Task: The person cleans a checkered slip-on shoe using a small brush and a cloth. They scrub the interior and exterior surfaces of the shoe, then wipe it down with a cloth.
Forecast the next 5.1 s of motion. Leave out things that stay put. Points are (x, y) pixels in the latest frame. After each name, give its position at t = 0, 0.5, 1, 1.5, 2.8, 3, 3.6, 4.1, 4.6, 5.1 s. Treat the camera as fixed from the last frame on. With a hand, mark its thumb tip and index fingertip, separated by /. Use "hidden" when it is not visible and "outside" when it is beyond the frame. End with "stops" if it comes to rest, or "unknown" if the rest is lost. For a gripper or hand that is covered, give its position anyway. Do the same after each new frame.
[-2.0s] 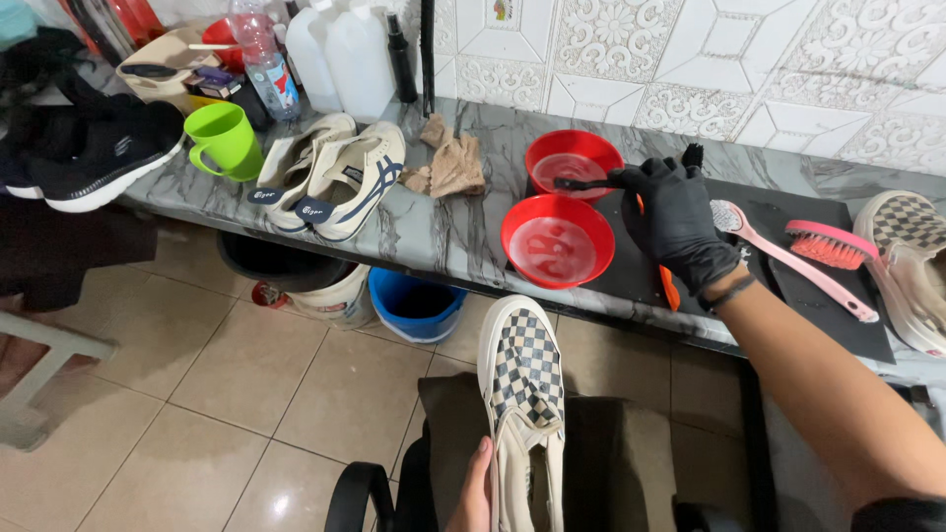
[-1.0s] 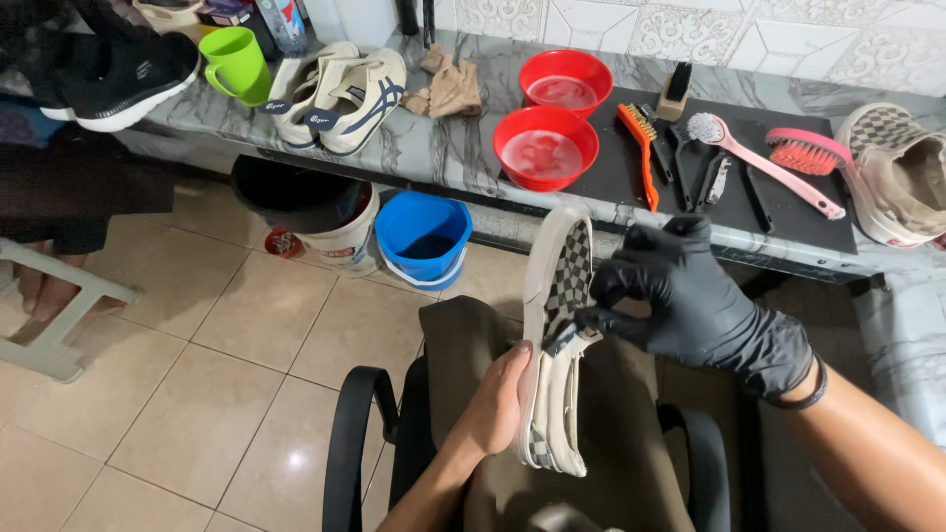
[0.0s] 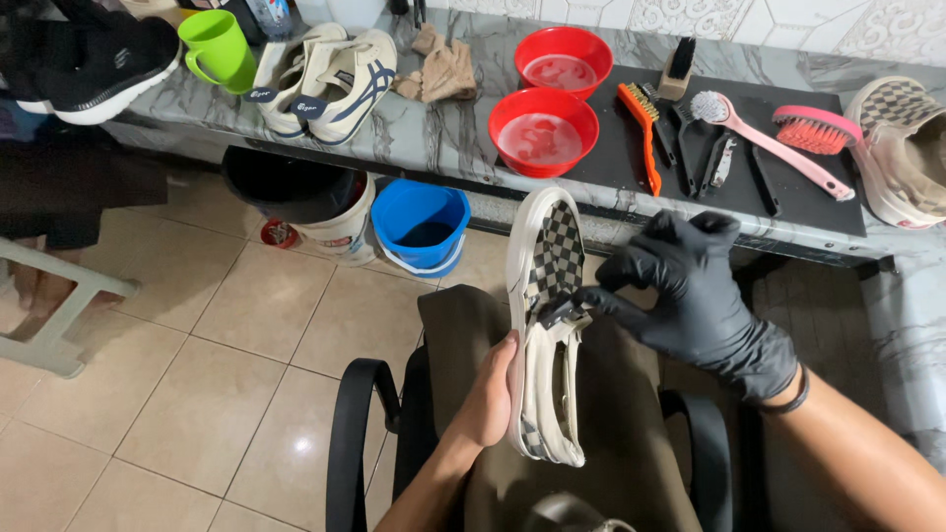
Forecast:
checkered slip-on shoe: (547, 325) (510, 304) (504, 305) (490, 303) (492, 303) (491, 305) (477, 300) (503, 304) (498, 317) (501, 307)
small black brush: (588, 299) (590, 309) (570, 320) (544, 316) (572, 313) (541, 316) (596, 300) (641, 212) (601, 69) (584, 90)
left hand: (513, 340)/(556, 336) (491, 343)/(515, 302) (491, 346)/(510, 303) (481, 357)/(492, 307) (477, 346)/(499, 306) (480, 352)/(497, 305) (467, 351)/(483, 299) (483, 342)/(505, 305) (465, 346)/(487, 337) (471, 338)/(498, 323)
right hand: (589, 296)/(611, 294) (598, 311)/(609, 324) (577, 326)/(592, 333) (546, 321)/(560, 334) (579, 311)/(587, 332) (551, 319)/(562, 334) (603, 304)/(614, 319) (649, 221)/(653, 228) (623, 77)/(607, 74) (613, 103)/(594, 90)

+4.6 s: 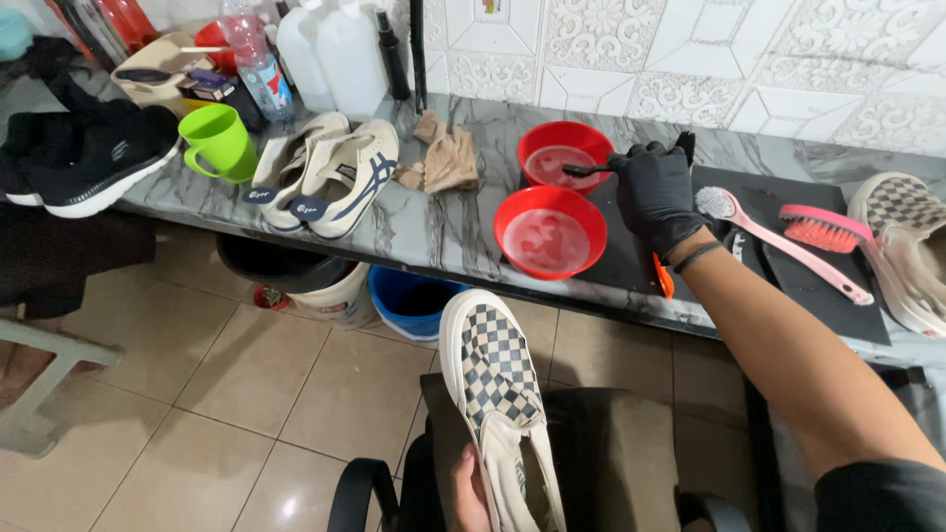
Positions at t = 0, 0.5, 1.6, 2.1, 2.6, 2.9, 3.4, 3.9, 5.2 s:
checkered slip-on shoe: (503, 421) (505, 406) (547, 441) (548, 440) (514, 417) (497, 412) (500, 416) (521, 451) (523, 464)
small black brush: (603, 168) (587, 194) outside (592, 464) (591, 394) (592, 220) (619, 328) (623, 468) (614, 511)
left hand: (468, 457)/(491, 442) (474, 445)/(503, 423) (515, 474)/(527, 513) (513, 475)/(553, 485) (475, 451)/(509, 413) (468, 451)/(501, 411) (478, 463)/(503, 415) (495, 505)/(530, 460) outside/(489, 509)
right hand: (625, 177)/(609, 172) (618, 207)/(598, 193) outside/(624, 530) (597, 475)/(624, 475) (602, 395)/(607, 394) (623, 239)/(610, 221) (634, 348)/(619, 333) (629, 471)/(642, 470) (614, 514)/(639, 526)

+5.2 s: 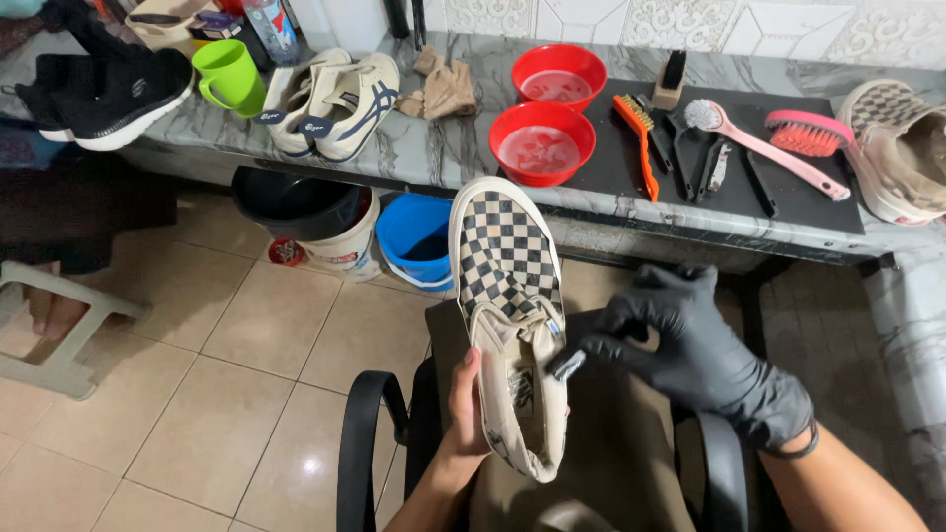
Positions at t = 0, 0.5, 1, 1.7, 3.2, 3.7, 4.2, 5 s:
checkered slip-on shoe: (511, 325) (511, 326) (512, 325) (518, 328) (540, 336) (538, 336) (520, 325) (512, 319)
small black brush: (588, 349) (576, 343) (611, 294) (585, 349) (583, 363) (582, 358) (589, 319) (615, 304)
left hand: (495, 395)/(482, 361) (482, 362)/(526, 328) (479, 361)/(518, 334) (482, 363)/(520, 341) (519, 364)/(567, 352) (520, 363)/(559, 348) (483, 348)/(536, 330) (485, 348)/(523, 318)
right hand: (589, 352)/(610, 358) (581, 343)/(588, 342) (619, 290)/(641, 296) (590, 347)/(593, 345) (587, 376)/(583, 350) (579, 366)/(574, 331) (564, 337)/(569, 317) (614, 310)/(626, 315)

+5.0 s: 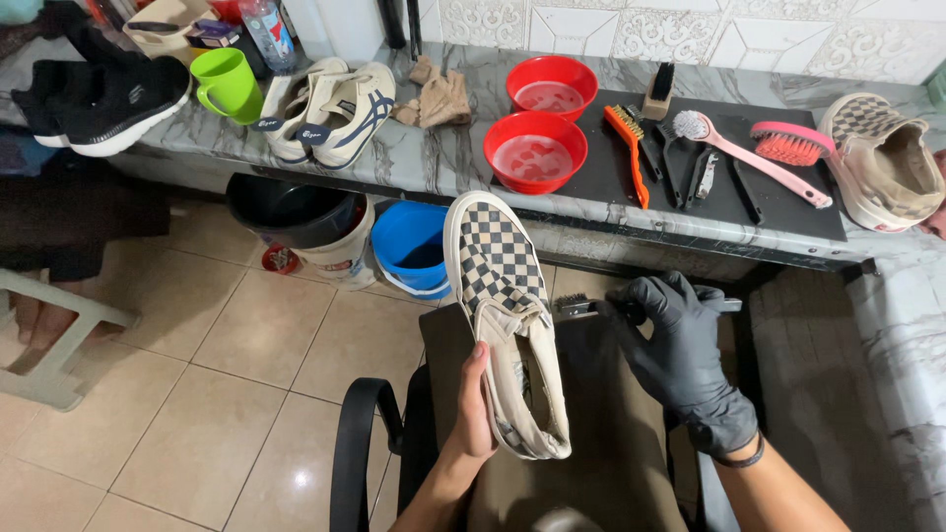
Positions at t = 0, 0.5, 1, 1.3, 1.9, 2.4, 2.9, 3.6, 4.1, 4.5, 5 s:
checkered slip-on shoe: (508, 322) (513, 324) (509, 327) (491, 329) (499, 334) (499, 333) (505, 332) (496, 332) (491, 329) (494, 327) (483, 323)
small black brush: (609, 307) (575, 341) (587, 303) (569, 309) (569, 323) (564, 372) (568, 341) (575, 326) (574, 352) (581, 151) (557, 158)
left hand: (481, 351)/(519, 322) (486, 353)/(518, 328) (482, 370)/(497, 357) (473, 362)/(503, 343) (476, 364)/(511, 334) (477, 364)/(516, 333) (484, 364)/(517, 353) (474, 363)/(509, 335) (469, 362)/(501, 332) (472, 357)/(499, 322) (460, 356)/(493, 325)
right hand: (608, 313)/(620, 318) (577, 349)/(582, 355) (595, 312)/(606, 315) (576, 317)/(587, 319) (576, 325)/(579, 327) (563, 378)/(571, 392) (572, 349)/(585, 359) (580, 332)/(585, 337) (580, 353)/(581, 357) (611, 178)/(605, 124) (588, 167)/(567, 163)

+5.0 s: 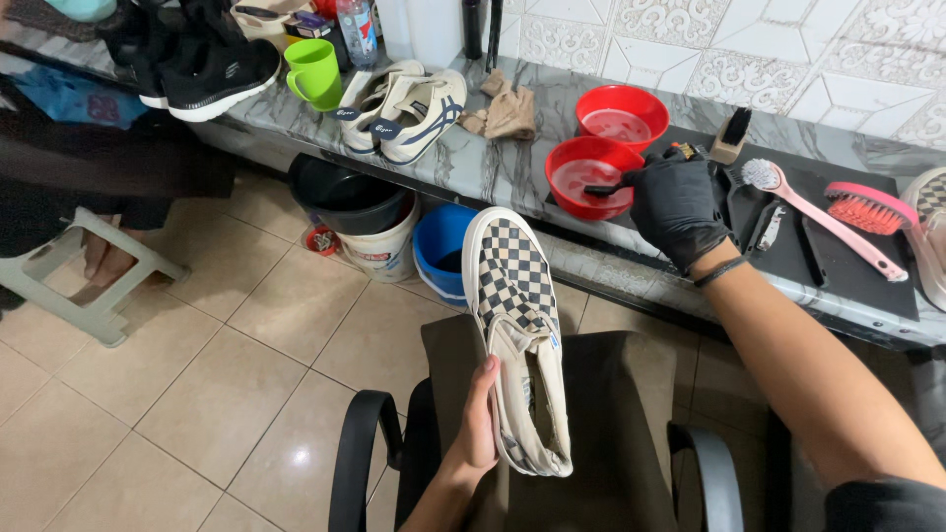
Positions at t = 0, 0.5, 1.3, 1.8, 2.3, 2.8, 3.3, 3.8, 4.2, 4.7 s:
checkered slip-on shoe: (517, 337) (524, 340) (536, 348) (546, 352) (550, 354) (535, 345) (527, 339) (535, 344) (544, 351) (548, 357)
small black brush: (615, 188) (625, 197) (627, 343) (581, 364) (574, 402) (647, 227) (619, 175) (610, 310) (578, 352) (573, 370)
left hand: (490, 365)/(526, 341) (496, 366)/(530, 341) (506, 371)/(541, 346) (527, 371)/(567, 370) (532, 373)/(562, 397) (508, 361)/(535, 339) (503, 353)/(528, 343) (509, 360)/(547, 340) (523, 367)/(565, 364) (522, 370)/(570, 361)
right hand: (646, 201)/(624, 194) (642, 204)/(635, 194) (644, 352)/(628, 346) (596, 380)/(619, 377) (581, 411)/(585, 414) (670, 251)/(658, 229) (652, 195)/(632, 180) (633, 313)/(628, 310) (596, 368)/(592, 366) (585, 377)/(574, 379)

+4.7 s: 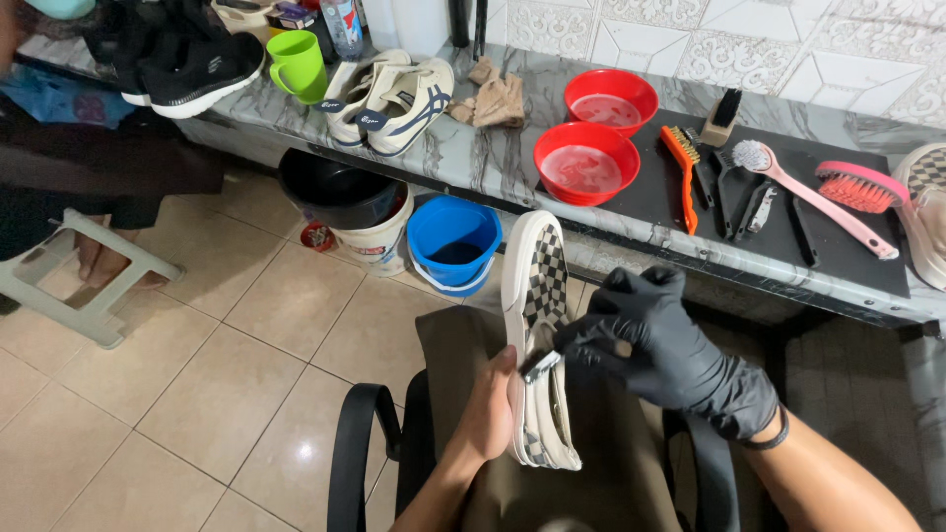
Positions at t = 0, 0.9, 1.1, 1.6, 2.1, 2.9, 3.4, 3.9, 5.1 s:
checkered slip-on shoe: (537, 340) (552, 351) (550, 351) (534, 337) (555, 356) (553, 353) (552, 354) (552, 354) (539, 344)
small black brush: (562, 352) (598, 236) (632, 155) (610, 158) (570, 276) (593, 252) (601, 240) (592, 244) (624, 167)
left hand: (511, 353)/(559, 343) (523, 360)/(568, 351) (519, 360)/(558, 345) (501, 351)/(543, 336) (525, 368)/(570, 357) (515, 364)/(559, 351) (515, 364)/(559, 352) (513, 366)/(556, 355) (504, 353)/(549, 342)
right hand: (573, 358)/(562, 360) (613, 252)/(626, 255) (646, 168)/(651, 152) (633, 170)/(630, 165) (586, 282)/(584, 273) (607, 256)/(631, 270) (616, 246)/(632, 260) (606, 253)/(603, 242) (638, 167)/(648, 175)

